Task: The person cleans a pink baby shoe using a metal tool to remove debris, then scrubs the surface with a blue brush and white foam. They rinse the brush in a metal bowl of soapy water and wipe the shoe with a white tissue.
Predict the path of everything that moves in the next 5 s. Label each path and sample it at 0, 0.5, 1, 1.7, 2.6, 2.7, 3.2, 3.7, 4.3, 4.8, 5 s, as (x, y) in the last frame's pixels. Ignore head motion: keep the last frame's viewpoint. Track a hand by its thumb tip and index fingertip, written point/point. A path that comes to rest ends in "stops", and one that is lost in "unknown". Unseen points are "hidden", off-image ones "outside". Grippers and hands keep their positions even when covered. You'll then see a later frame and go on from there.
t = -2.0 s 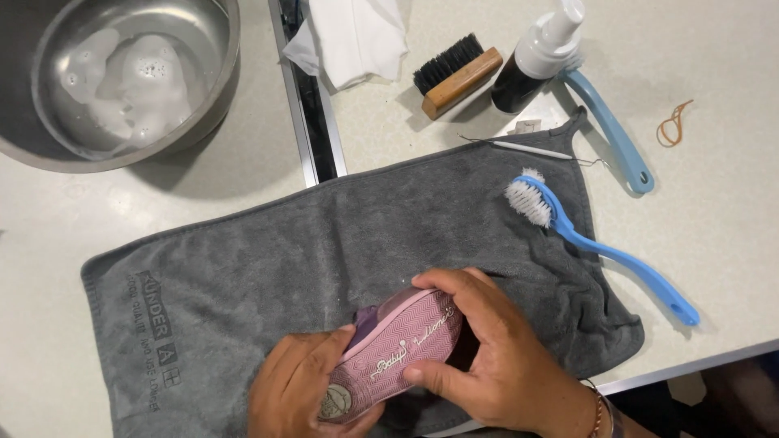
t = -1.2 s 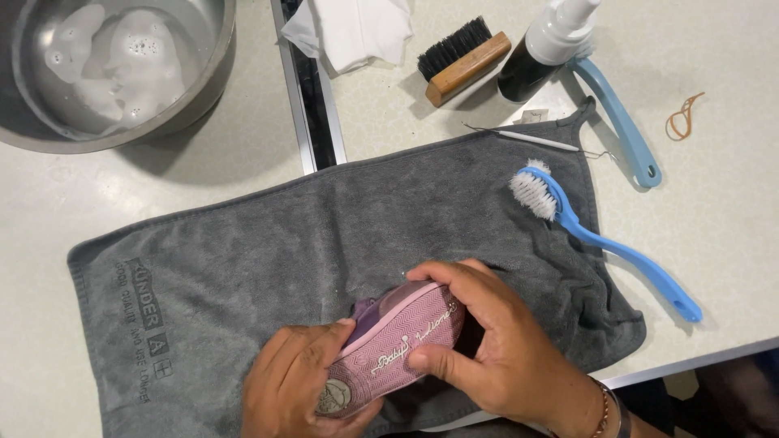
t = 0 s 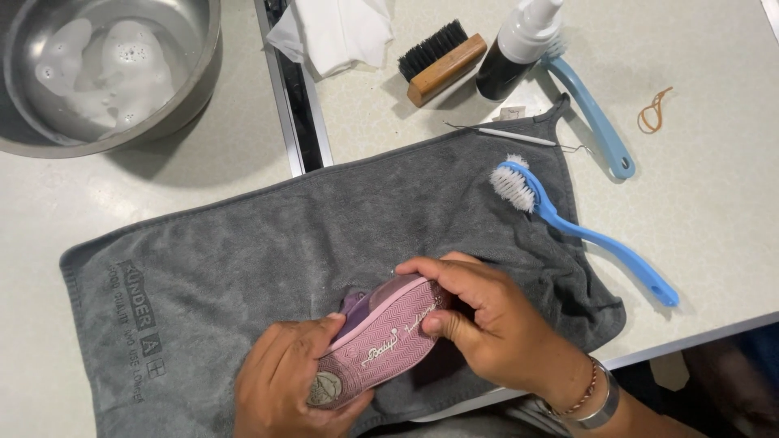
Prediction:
pink baby shoe: (377, 341) (379, 341) (376, 335) (380, 333) (365, 298) (349, 297) (346, 311) (347, 306) (396, 323) (399, 308) (398, 312)
black and white foam pump bottle: (519, 46) (519, 46) (519, 46) (519, 46) (519, 46) (519, 46) (516, 39) (604, 215) (515, 264) stops
left hand: (372, 363)/(337, 320) (373, 364)/(339, 321) (367, 376)/(329, 317) (324, 332)/(305, 300) (373, 354)/(331, 260) (356, 355)/(310, 264) (347, 361)/(308, 274) (350, 358)/(307, 271) (327, 334)/(331, 303) (341, 317)/(326, 289) (331, 317)/(325, 296)
right hand: (420, 319)/(399, 271) (401, 302)/(400, 290) (421, 278)/(396, 279) outside/(420, 363) (520, 310)/(504, 280) (558, 241)/(559, 195) (484, 77)/outside (628, 201)/(740, 35) (498, 286)/(527, 220) (503, 380)/(595, 369) outside

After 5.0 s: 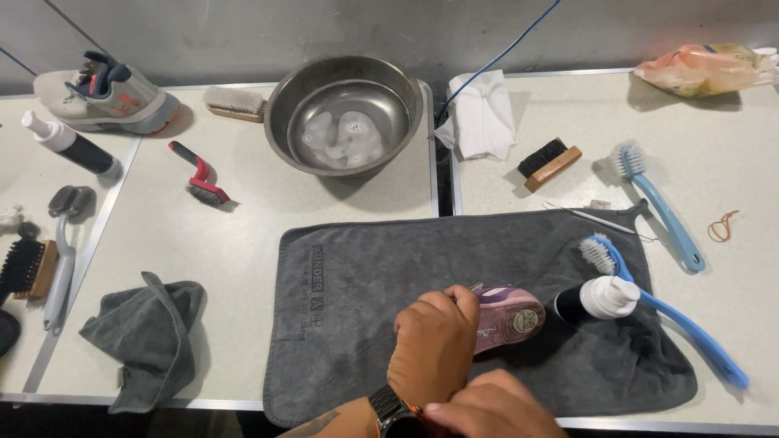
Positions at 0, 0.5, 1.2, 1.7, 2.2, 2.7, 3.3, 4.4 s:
pink baby shoe: (498, 319) (495, 319) (495, 317) (465, 312) (474, 313) (472, 314) (459, 313) (465, 313)
black and white foam pump bottle: (595, 299) (595, 299) (595, 299) (600, 301) (562, 322) (552, 321) (631, 160) (615, 169)
bright blue brush with white bristles: (655, 303) (655, 303) (655, 303) (655, 303) (655, 303) (655, 303) (655, 303) (581, 355)
left hand: (449, 311)/(445, 297) (439, 310)/(440, 293) (439, 310)/(440, 295) (457, 357)/(450, 268) (466, 358)/(456, 280) (467, 353)/(458, 281) (460, 349)/(437, 281) (463, 342)/(449, 284)
right hand: outside/(427, 413) (466, 435)/(456, 380) (615, 388)/(690, 384) (580, 316)/(639, 268) (561, 345)/(539, 291) (550, 343)/(530, 276) (609, 171)/(637, 126) (575, 362)/(557, 352)

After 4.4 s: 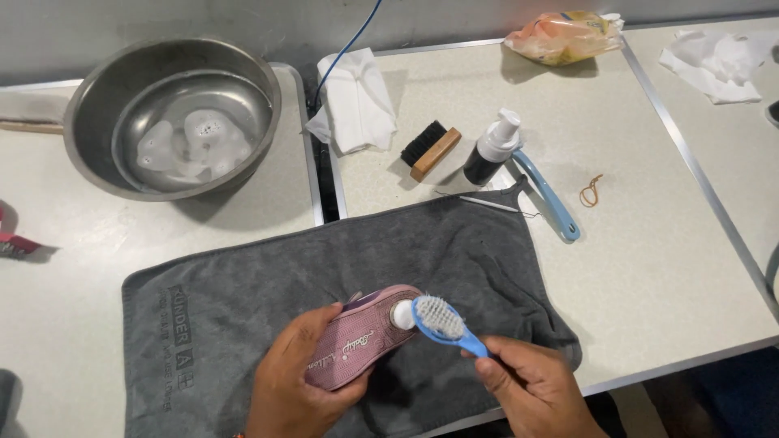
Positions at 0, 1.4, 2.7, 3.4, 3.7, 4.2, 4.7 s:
bright blue brush with white bristles: (484, 353) (491, 362) (471, 344) (489, 350) (489, 367) (477, 342) (448, 353)
right hand: (479, 362)/(464, 351) (480, 375)/(465, 361) (461, 350)/(453, 341) (481, 357)/(467, 344) (478, 377)/(462, 359) (466, 345)/(457, 339) (438, 359)/(437, 363)

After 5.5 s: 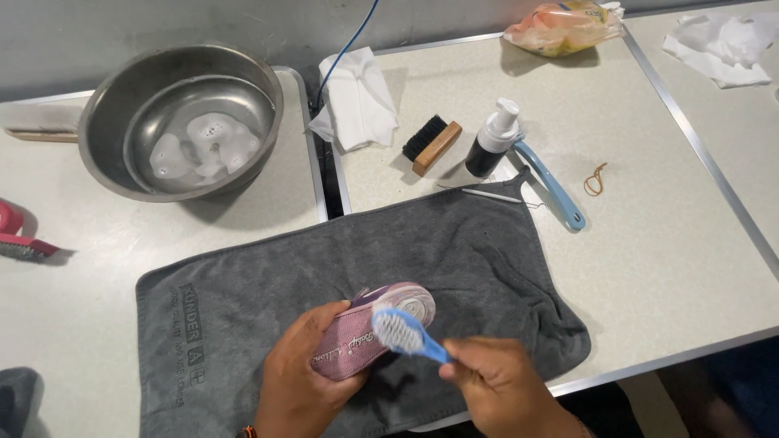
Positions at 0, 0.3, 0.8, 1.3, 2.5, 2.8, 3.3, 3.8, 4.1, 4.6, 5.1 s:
bright blue brush with white bristles: (449, 359) (465, 331) (470, 342) (500, 346) (495, 352) (456, 380) (487, 361) (495, 342) (477, 363) (477, 327) (484, 348)
right hand: (437, 366)/(446, 378) (453, 338)/(449, 340) (459, 347)/(454, 353) (489, 353)/(480, 353) (482, 365)/(471, 360) (443, 388)/(445, 391) (475, 370)/(470, 373) (484, 349)/(479, 345) (465, 374)/(455, 368) (466, 333)/(465, 344) (472, 357)/(459, 349)

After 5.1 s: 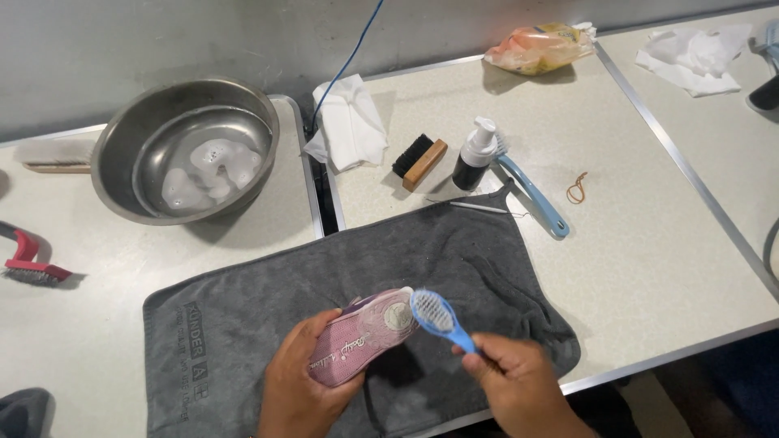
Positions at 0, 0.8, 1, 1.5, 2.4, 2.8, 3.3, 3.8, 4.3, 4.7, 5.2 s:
bright blue brush with white bristles: (475, 353) (462, 371) (449, 380) (447, 369) (441, 355) (456, 336) (458, 342) (478, 338) (475, 354) (461, 356) (485, 345)
right hand: (463, 362)/(451, 355) (449, 381)/(439, 384) (437, 384)/(448, 397) (436, 378)/(438, 390) (432, 366)/(426, 357) (446, 343)/(448, 350) (451, 352)/(446, 342) (469, 347)/(459, 336) (464, 360)/(465, 362) (452, 367)/(445, 340) (473, 351)/(468, 334)

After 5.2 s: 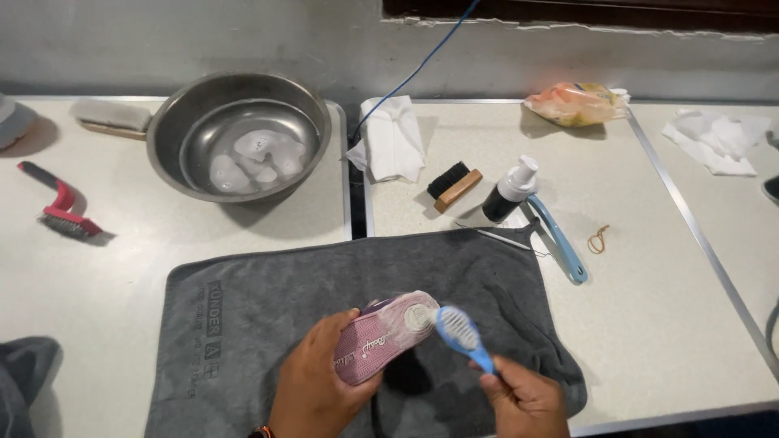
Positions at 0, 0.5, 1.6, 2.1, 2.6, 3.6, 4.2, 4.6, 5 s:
pink baby shoe: (385, 337) (384, 334) (382, 343) (381, 345) (383, 341) (379, 321) (375, 334) (379, 329) (382, 332)
bright blue brush with white bristles: (493, 372) (492, 365) (471, 359) (479, 349) (478, 354) (443, 389) (470, 359) (444, 378) (535, 330)
right hand: (480, 376)/(477, 359) (482, 372)/(480, 347) (460, 366)/(458, 364) (470, 353)/(469, 356) (472, 358)/(463, 351) (433, 396)/(430, 406) (459, 367)/(459, 372) (430, 382)/(440, 400) (520, 331)/(513, 316)

